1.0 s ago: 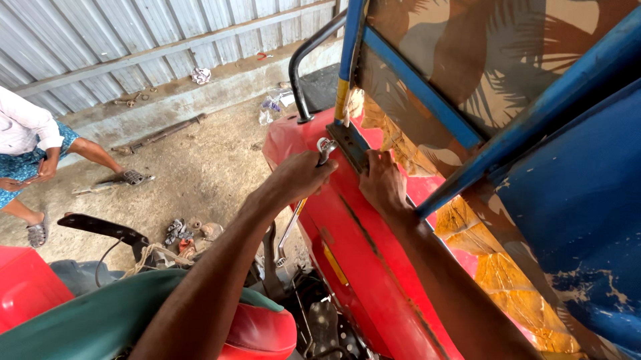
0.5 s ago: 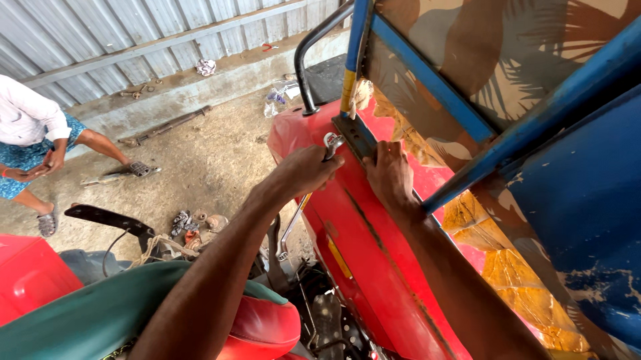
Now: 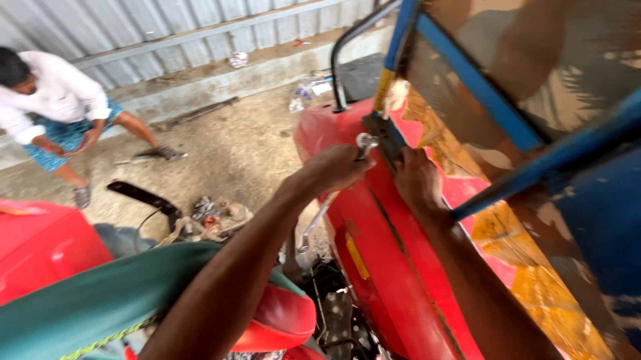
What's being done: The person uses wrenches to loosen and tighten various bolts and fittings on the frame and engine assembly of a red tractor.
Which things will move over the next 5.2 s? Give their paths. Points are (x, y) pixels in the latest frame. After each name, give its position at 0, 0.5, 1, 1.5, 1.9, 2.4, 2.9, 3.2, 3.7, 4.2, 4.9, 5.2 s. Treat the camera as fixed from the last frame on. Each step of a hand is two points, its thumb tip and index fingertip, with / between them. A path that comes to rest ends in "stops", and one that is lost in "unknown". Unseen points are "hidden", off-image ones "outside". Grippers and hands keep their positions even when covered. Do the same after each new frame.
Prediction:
silver wrenches with yellow band: (335, 191) (342, 207) (347, 202) (334, 184) (347, 210) (349, 206) (352, 204) (352, 203) (352, 202) (347, 207) stops
left hand: (371, 163)/(356, 177) (378, 185)/(363, 200) (382, 181)/(369, 189) (372, 167)/(341, 183) (383, 190)/(359, 203) (393, 184)/(371, 192) (396, 184)/(372, 191) (395, 183)/(372, 190) (395, 184)/(371, 192) (391, 188)/(371, 197) stops
right hand: (401, 162)/(404, 151) (402, 178)/(409, 156) (400, 168)/(415, 164) (392, 147)/(398, 144) (396, 186)/(395, 176) (379, 179)/(381, 167) (406, 163)/(408, 164) (408, 156)/(411, 153) (400, 151)/(407, 153) (397, 166)/(397, 160) (396, 165)/(397, 159) (396, 164)/(404, 154)

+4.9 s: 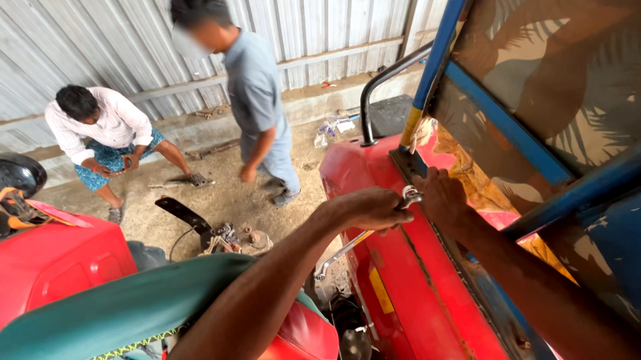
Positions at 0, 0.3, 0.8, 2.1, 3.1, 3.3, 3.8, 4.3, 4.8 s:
silver wrenches with yellow band: (368, 233) (369, 233) (372, 230) (377, 226) (374, 226) (370, 221) (334, 309) outside outside
left hand: (412, 218)/(390, 229) (416, 217)/(393, 227) (419, 213)/(395, 223) (424, 209)/(400, 218) (417, 208)/(393, 220) (413, 195)/(390, 214) (345, 227)/(339, 223) outside outside
right hand: (422, 192)/(424, 186) (422, 191)/(431, 181) (430, 185)/(438, 176) (442, 182)/(445, 174) (406, 220)/(410, 217) (418, 222)/(423, 219) (423, 219)/(427, 221) unknown

